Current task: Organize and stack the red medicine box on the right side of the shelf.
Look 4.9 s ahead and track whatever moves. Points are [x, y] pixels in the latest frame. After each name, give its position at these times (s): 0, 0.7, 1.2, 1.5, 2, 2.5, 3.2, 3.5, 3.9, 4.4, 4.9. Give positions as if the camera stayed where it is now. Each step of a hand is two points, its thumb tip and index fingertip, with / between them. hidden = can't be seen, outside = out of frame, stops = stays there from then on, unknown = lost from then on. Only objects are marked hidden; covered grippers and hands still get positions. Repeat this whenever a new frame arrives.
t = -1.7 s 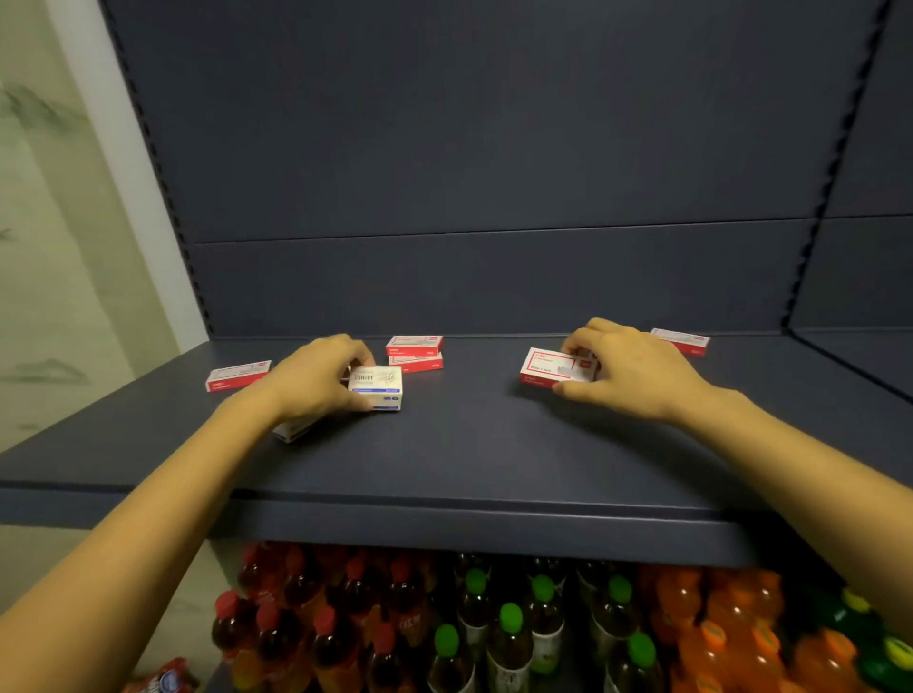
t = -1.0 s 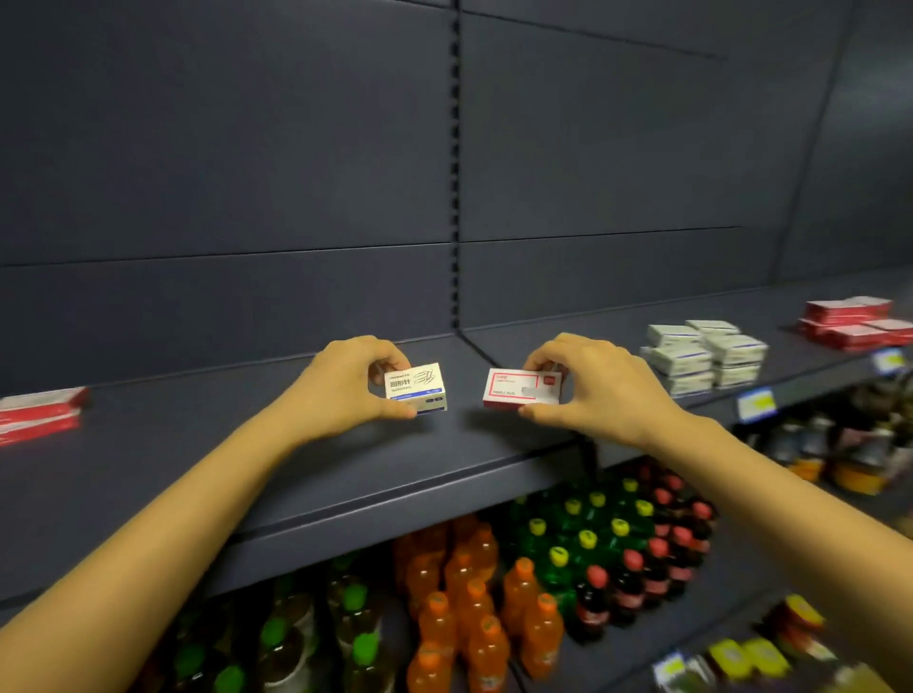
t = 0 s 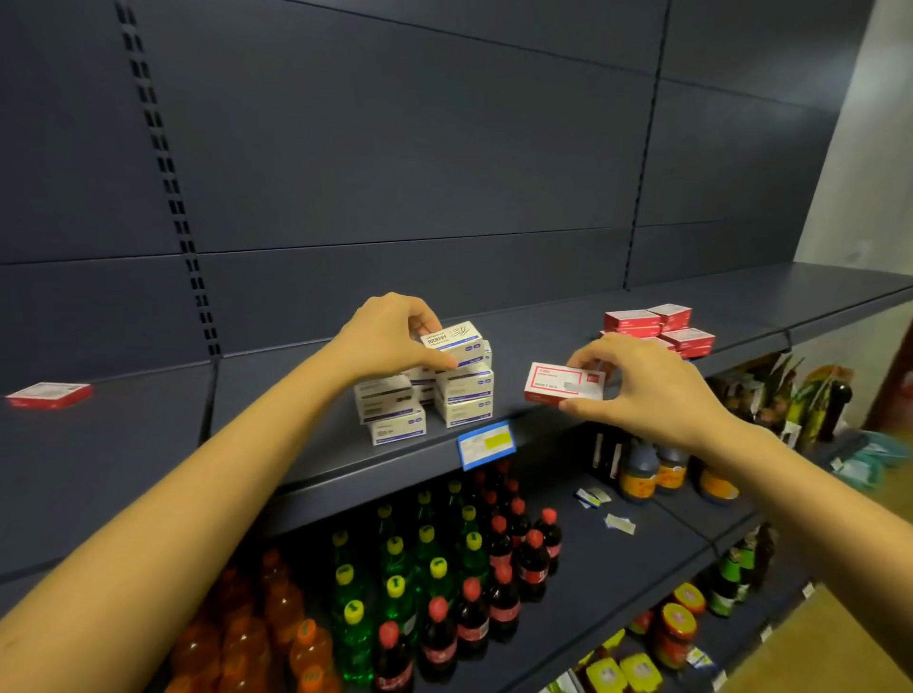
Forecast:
red and white medicine box: [565, 384] [595, 331] [678, 318] [701, 321] [698, 334] stops
red and white medicine box: [50, 394] [50, 394] [50, 394] [50, 394] [50, 394] [50, 394] [50, 394] [50, 394] [50, 394] [7, 402] outside
left hand: [461, 361]/[445, 335] [505, 303]/[487, 300] [602, 303]/[580, 303] [620, 314]/[594, 314] [616, 318]/[591, 319] [495, 355]/[460, 357] outside outside outside outside outside
right hand: [559, 402]/[566, 369] [590, 345]/[587, 322] [675, 327]/[665, 308] [699, 330]/[683, 308] [696, 313]/[676, 298] [561, 333]/[531, 313] [23, 527]/outside outside [1, 404]/[19, 376] outside/[44, 393] outside

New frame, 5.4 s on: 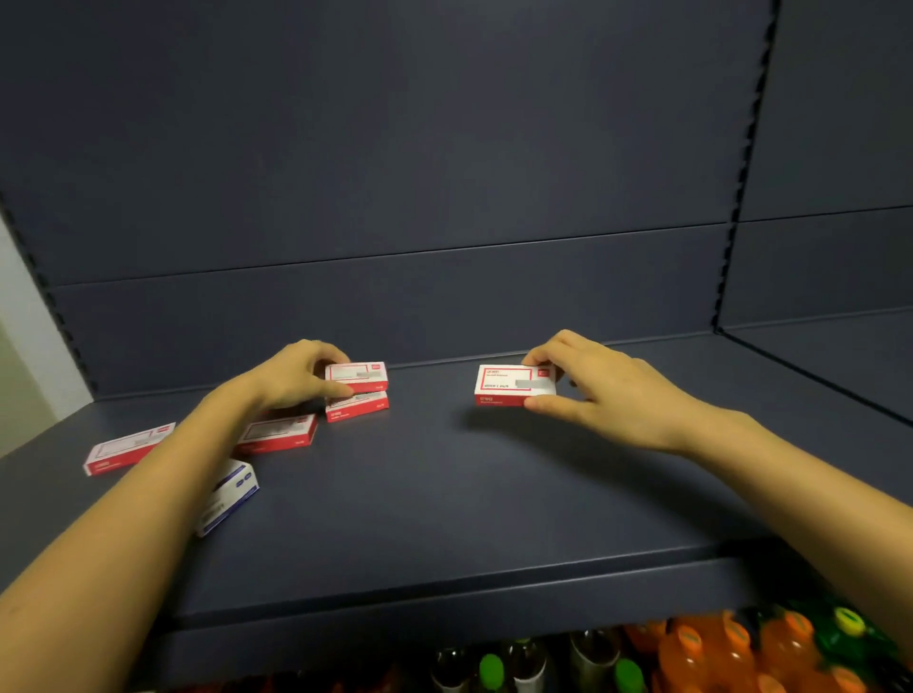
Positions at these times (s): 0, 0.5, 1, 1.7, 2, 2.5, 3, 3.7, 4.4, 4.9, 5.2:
red and white medicine box: [515, 384] [703, 364] outside outside outside outside outside hidden hidden hidden hidden
red and white medicine box: [357, 376] [544, 350] outside outside outside outside outside stops
left hand: [353, 389]/[354, 369] [535, 367]/[536, 329] outside outside outside outside outside outside outside outside outside/[845, 680]
right hand: [521, 393]/[516, 357] [713, 382]/[698, 338] outside outside outside outside outside outside outside outside [898, 543]/[803, 497]

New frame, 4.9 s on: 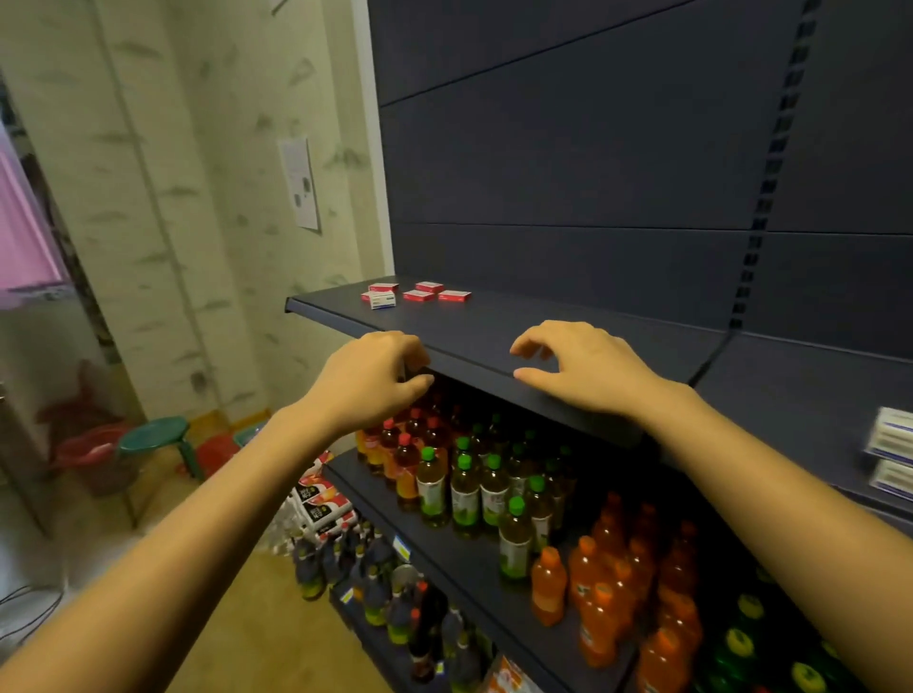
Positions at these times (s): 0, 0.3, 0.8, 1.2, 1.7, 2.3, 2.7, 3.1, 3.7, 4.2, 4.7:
red and white medicine box: [454, 296] [454, 296] [454, 296] [454, 296] [454, 294] [458, 285] [479, 283] [548, 318] outside hidden hidden
red and white medicine box: [418, 296] [418, 296] [418, 296] [418, 296] [418, 296] [418, 293] [439, 272] [502, 306] [760, 406] outside hidden
left hand: [436, 370]/[430, 355] [404, 342]/[400, 334] [397, 303]/[395, 300] [397, 285]/[397, 283] [398, 276]/[402, 273] [413, 298]/[421, 292] [435, 281]/[446, 269] [496, 317]/[518, 298] [749, 426]/[802, 395] outside unknown
right hand: [510, 363]/[505, 342] [458, 332]/[457, 318] [450, 301]/[453, 293] [446, 296]/[457, 282] [449, 297]/[465, 290] [450, 288]/[468, 277] [469, 288]/[489, 274] [526, 323]/[569, 308] outside unknown

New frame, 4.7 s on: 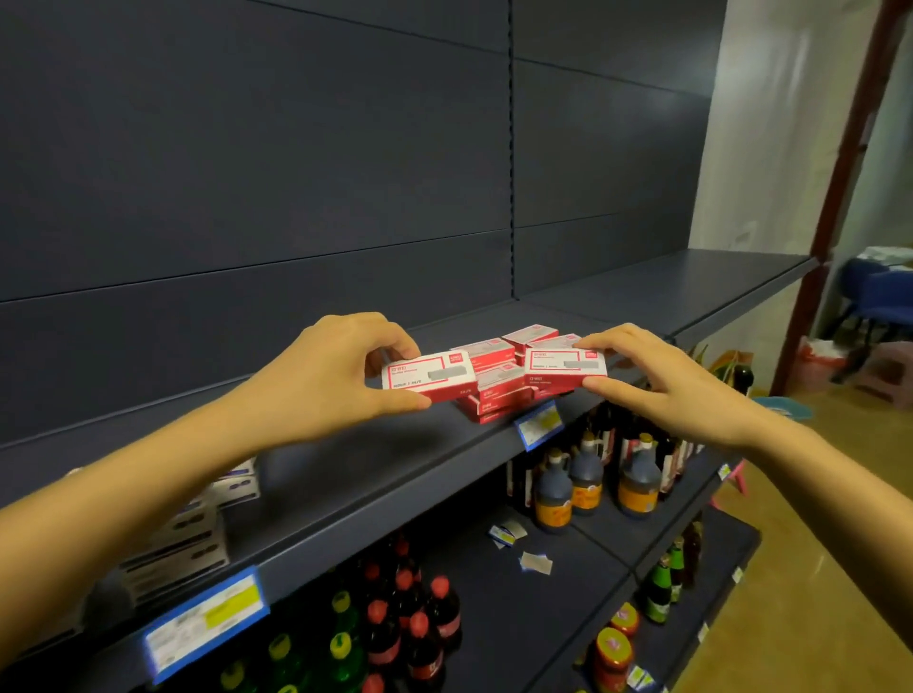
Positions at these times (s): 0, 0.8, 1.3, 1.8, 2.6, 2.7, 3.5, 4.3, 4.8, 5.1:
red and white medicine box: [565, 367] [571, 332] [551, 338] stops
red and white medicine box: [429, 377] [498, 372] stops
left hand: [436, 401]/[430, 354] [510, 377]/[484, 352] [472, 365]/[442, 349] [237, 529]/[163, 509] unknown
right hand: [586, 379]/[565, 340] [598, 334]/[560, 318] [561, 334]/[532, 301] [381, 426]/[331, 395] unknown

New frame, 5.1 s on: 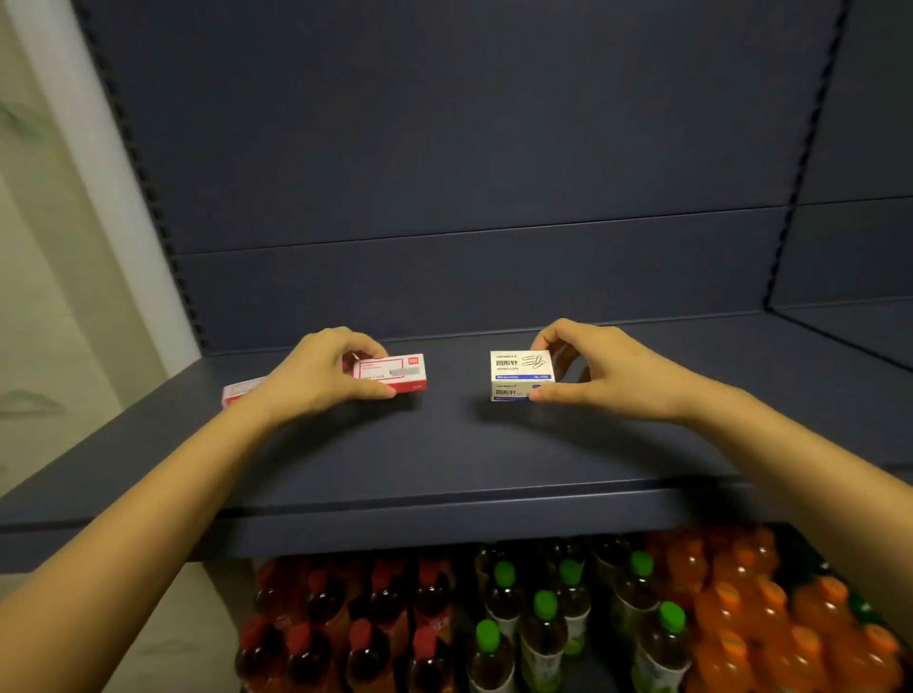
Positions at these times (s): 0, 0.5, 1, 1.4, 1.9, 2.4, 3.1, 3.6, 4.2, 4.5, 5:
white and blue medicine box: [522, 374] outside outside outside outside stops
red and white medicine box: [391, 373] [775, 366] outside outside outside outside outside outside hidden hidden hidden
left hand: [396, 387]/[393, 352] [791, 388]/[772, 333] outside outside outside outside outside outside outside outside outside
right hand: [527, 392]/[529, 356] outside outside outside outside outside outside outside outside outside outside

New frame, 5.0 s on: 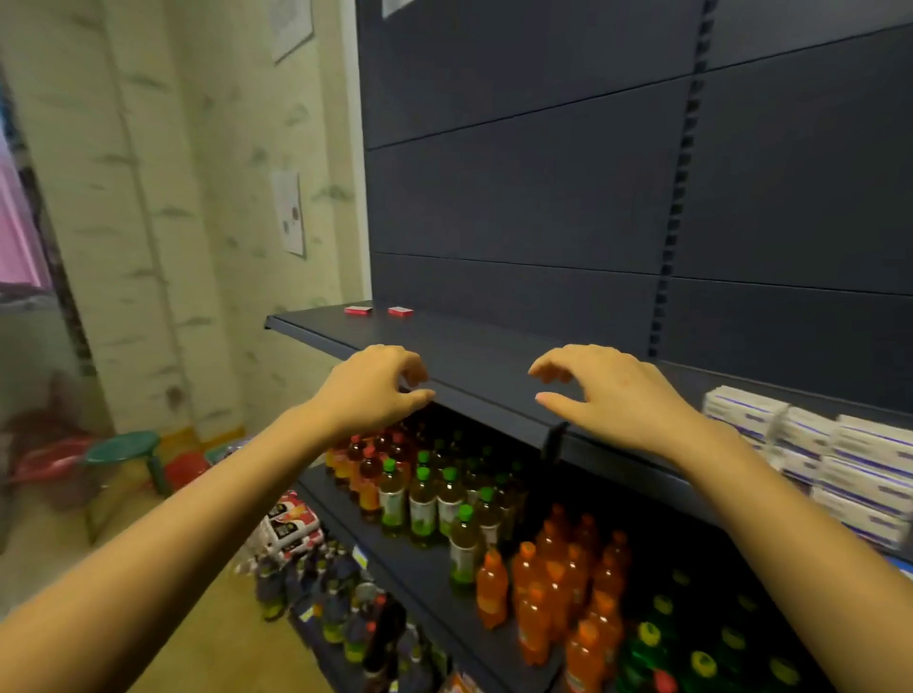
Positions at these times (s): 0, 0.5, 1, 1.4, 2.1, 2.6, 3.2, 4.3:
red and white medicine box: [358, 310] [358, 310] [358, 310] [358, 310] [358, 310] [364, 308] [402, 296] [669, 399]
red and white medicine box: [401, 312] [401, 312] [401, 312] [401, 312] [397, 309] [399, 307] [446, 304] [874, 551]
left hand: [438, 388]/[427, 377] [337, 356]/[332, 351] [345, 311]/[342, 309] [338, 308]/[337, 305] [347, 310]/[350, 299] [364, 312]/[369, 306] [403, 305]/[412, 293] [668, 416]/[699, 386]
right hand: [531, 386]/[521, 364] [398, 353]/[398, 340] [399, 313]/[399, 307] [389, 310]/[391, 303] [393, 311]/[409, 307] [395, 307]/[409, 299] [436, 307]/[454, 296] [827, 555]/[906, 533]

